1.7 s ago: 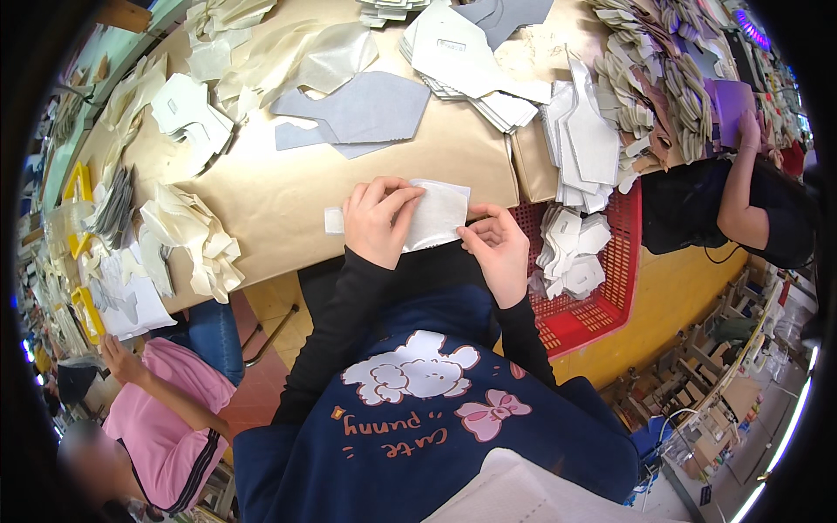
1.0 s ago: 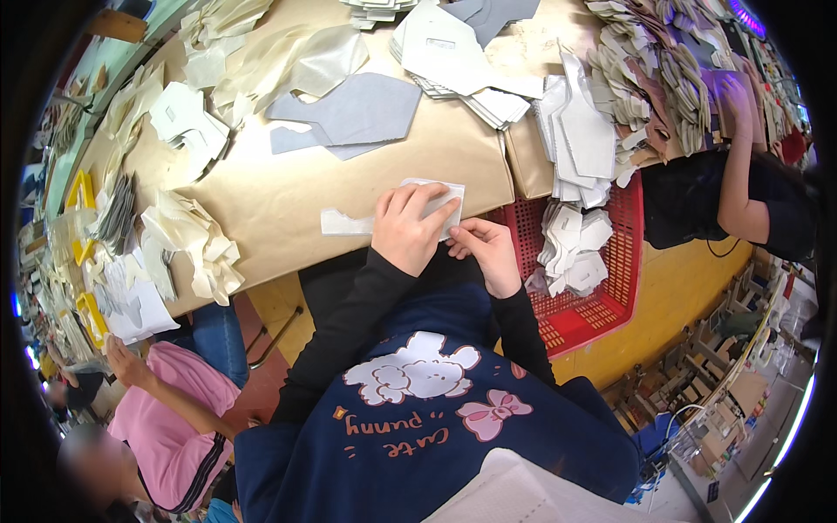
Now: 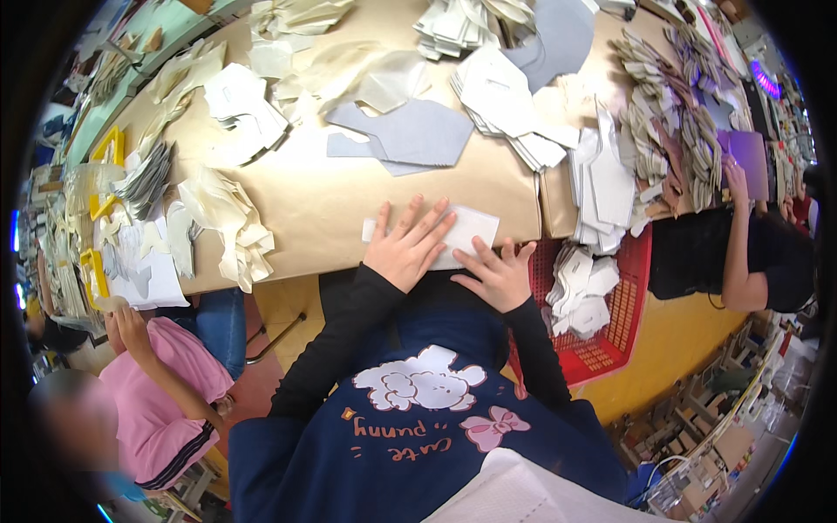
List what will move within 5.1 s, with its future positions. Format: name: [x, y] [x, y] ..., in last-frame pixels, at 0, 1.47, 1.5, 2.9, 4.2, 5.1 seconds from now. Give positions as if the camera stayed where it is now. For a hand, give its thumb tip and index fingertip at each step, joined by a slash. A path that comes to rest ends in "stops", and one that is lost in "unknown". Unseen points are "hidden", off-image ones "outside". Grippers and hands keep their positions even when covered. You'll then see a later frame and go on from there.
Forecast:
white-lined fabric shoe panel: [458, 235] [611, 188] stops
translucent white adhesive lining: [386, 78] [395, 83] [394, 80] [449, 239] [427, 247] [426, 250]
left hand: [439, 246]/[445, 210] [401, 203]/[401, 187] [397, 187]/[397, 172] [424, 216]/[419, 174] [368, 246]/[367, 224] [367, 246]/[369, 225]
right hand: [460, 263]/[459, 236] [393, 145]/[390, 106] [395, 143]/[394, 102] [464, 281]/[450, 269] [376, 207]/[386, 224] [383, 209]/[397, 230]

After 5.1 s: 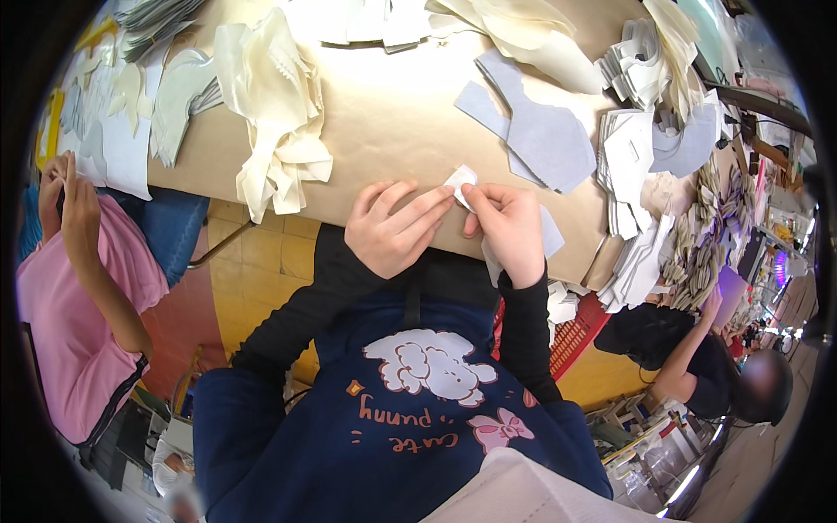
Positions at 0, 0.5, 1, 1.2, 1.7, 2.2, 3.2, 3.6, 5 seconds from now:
translucent white adhesive lining: [492, 254] [488, 250] [494, 253] [501, 268] [521, 244] [522, 241] [534, 241] stops
left hand: [428, 217]/[445, 198] [431, 211]/[443, 195] [430, 208]/[449, 183] [434, 205]/[447, 184] [447, 199]/[451, 183] [457, 194]/[451, 181] [484, 238]/[505, 221] [500, 240]/[527, 206] [541, 230]/[546, 228]
right hand: [466, 188]/[465, 214] [466, 188]/[460, 210] [484, 214]/[479, 226] [493, 247]/[489, 247] [537, 241]/[532, 236] [535, 246]/[530, 233] [529, 251]/[549, 223] [506, 272]/[518, 257] [499, 274]/[514, 256]

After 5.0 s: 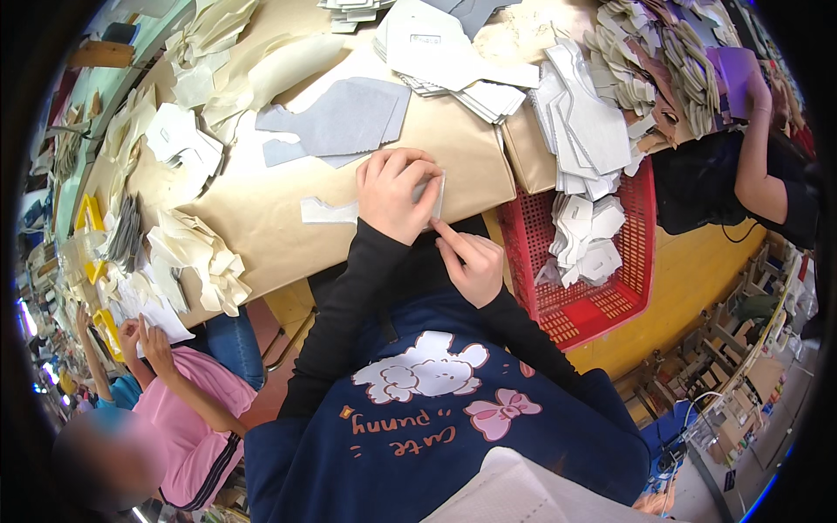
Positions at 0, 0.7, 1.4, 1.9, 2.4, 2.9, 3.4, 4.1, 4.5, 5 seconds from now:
gray fabric shoe panel: [425, 194] [415, 192] [403, 199] [431, 204] [588, 128] [590, 117] stops
translucent white adhesive lining: [425, 196] [417, 195] [404, 201] [429, 206] [587, 128] [590, 117] stops
gray fabric shoe panel: [353, 115] [353, 115] [353, 115] [353, 115] [344, 139] [366, 208] stops
translucent white adhesive lining: [301, 60] [301, 60] [301, 60] [301, 60] [301, 60] [301, 60] [402, 194] [387, 299] [343, 212] [342, 213]
left hand: [434, 180]/[434, 174] [421, 200]/[419, 172] [417, 229]/[396, 184] [358, 182]/[359, 162] [383, 190]/[375, 172] [306, 139]/[279, 116] [362, 233]/[372, 226] [397, 306]/[413, 307] [323, 224]/[316, 206] [325, 232]/[319, 209]
right hand: [444, 241]/[436, 219] [455, 205]/[459, 172] [423, 166]/[416, 131] [478, 200]/[488, 184] [619, 145]/[614, 146] [639, 146]/[663, 143] [476, 168]/[434, 157] [386, 287]/[366, 286] [336, 200]/[349, 215] [326, 193]/[343, 213]

